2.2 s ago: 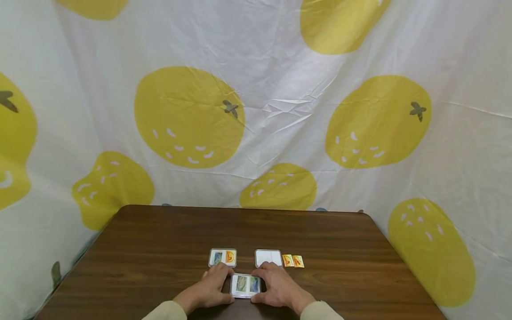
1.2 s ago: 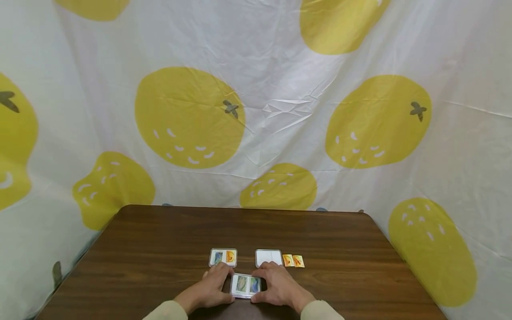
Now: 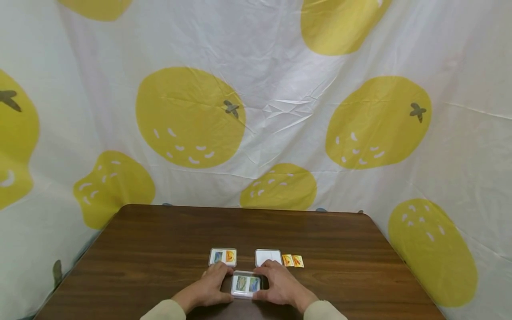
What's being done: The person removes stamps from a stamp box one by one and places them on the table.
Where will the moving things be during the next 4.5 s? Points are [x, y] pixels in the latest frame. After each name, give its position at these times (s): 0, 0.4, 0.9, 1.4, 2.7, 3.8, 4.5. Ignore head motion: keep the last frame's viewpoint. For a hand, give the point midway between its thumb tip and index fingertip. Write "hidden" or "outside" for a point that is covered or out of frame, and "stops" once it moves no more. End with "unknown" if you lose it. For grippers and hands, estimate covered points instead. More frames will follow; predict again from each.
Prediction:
clear plastic box lid: [248, 284] [253, 283] [266, 282] [286, 283] [313, 283] stops
right hand: [255, 276] [260, 274] [273, 275] [291, 276] [317, 277] [288, 261] [263, 264]

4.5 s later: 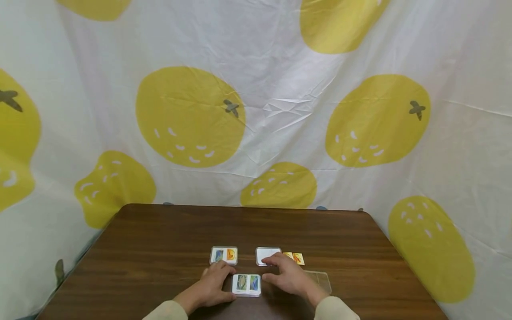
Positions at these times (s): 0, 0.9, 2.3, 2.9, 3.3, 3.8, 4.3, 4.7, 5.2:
blue picture stamp: [254, 283] [254, 283] [254, 283] [255, 282] [254, 282] [254, 282] [257, 280] [262, 280] [274, 285]
right hand: [264, 262] [264, 262] [261, 270] [262, 271] [262, 271] [261, 270] [264, 270] [269, 271] [280, 274]

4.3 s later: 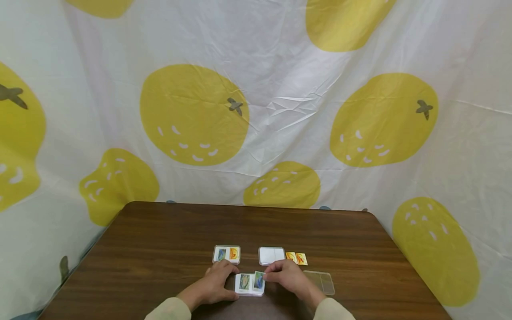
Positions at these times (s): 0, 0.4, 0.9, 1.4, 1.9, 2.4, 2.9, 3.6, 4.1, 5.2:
blue picture stamp: [259, 280] [265, 280] [277, 285] [286, 288] stops
right hand: [266, 270] [272, 271] [283, 274] [291, 277] [293, 276] [294, 274] [292, 274] [282, 271] [272, 264] [256, 266]

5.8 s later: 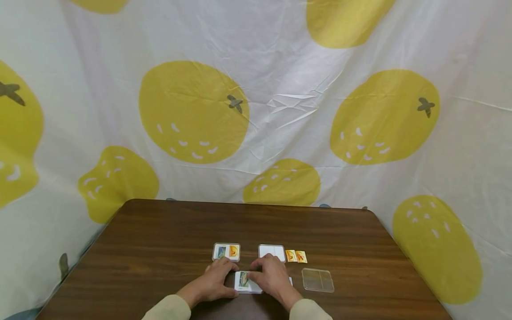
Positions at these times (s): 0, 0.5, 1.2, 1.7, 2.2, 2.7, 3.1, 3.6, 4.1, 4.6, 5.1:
green picture stamp: [244, 279] [244, 279] [245, 277] [244, 277] [244, 278] [245, 276] [248, 274] [263, 272] [272, 276] [272, 284] [273, 284]
right hand: [252, 266] [252, 267] [251, 267] [250, 267] [249, 267] [251, 266] [254, 266] [269, 263] [278, 267] [277, 272] [277, 272]

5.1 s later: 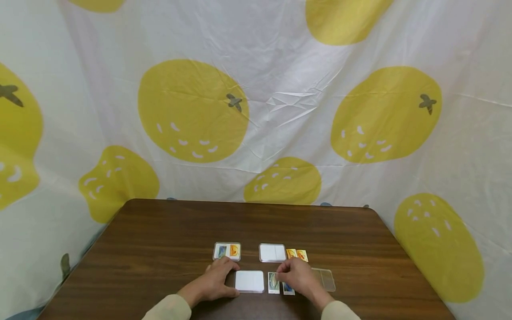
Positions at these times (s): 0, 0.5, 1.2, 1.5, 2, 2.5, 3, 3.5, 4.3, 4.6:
clear plastic box lid: [319, 280] [319, 280] [319, 280] [319, 280] [319, 280] [319, 280] [319, 279] [319, 279] [315, 278] [304, 275]
right hand: [278, 271] [277, 271] [277, 268] [276, 268] [283, 265] [309, 262] [323, 268] [322, 272] [318, 273] [308, 270]

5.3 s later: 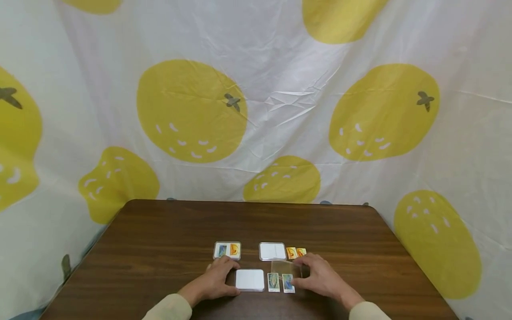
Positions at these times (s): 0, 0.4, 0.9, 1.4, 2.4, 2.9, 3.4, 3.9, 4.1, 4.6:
clear plastic box lid: [287, 271] [277, 270] [266, 270] [253, 272] [249, 276] stops
left hand: [245, 274] [246, 274] [244, 267] [248, 263] [244, 269] [245, 271] stops
right hand: [292, 266] [283, 265] [273, 264] [264, 265] [259, 268] [259, 270] stops

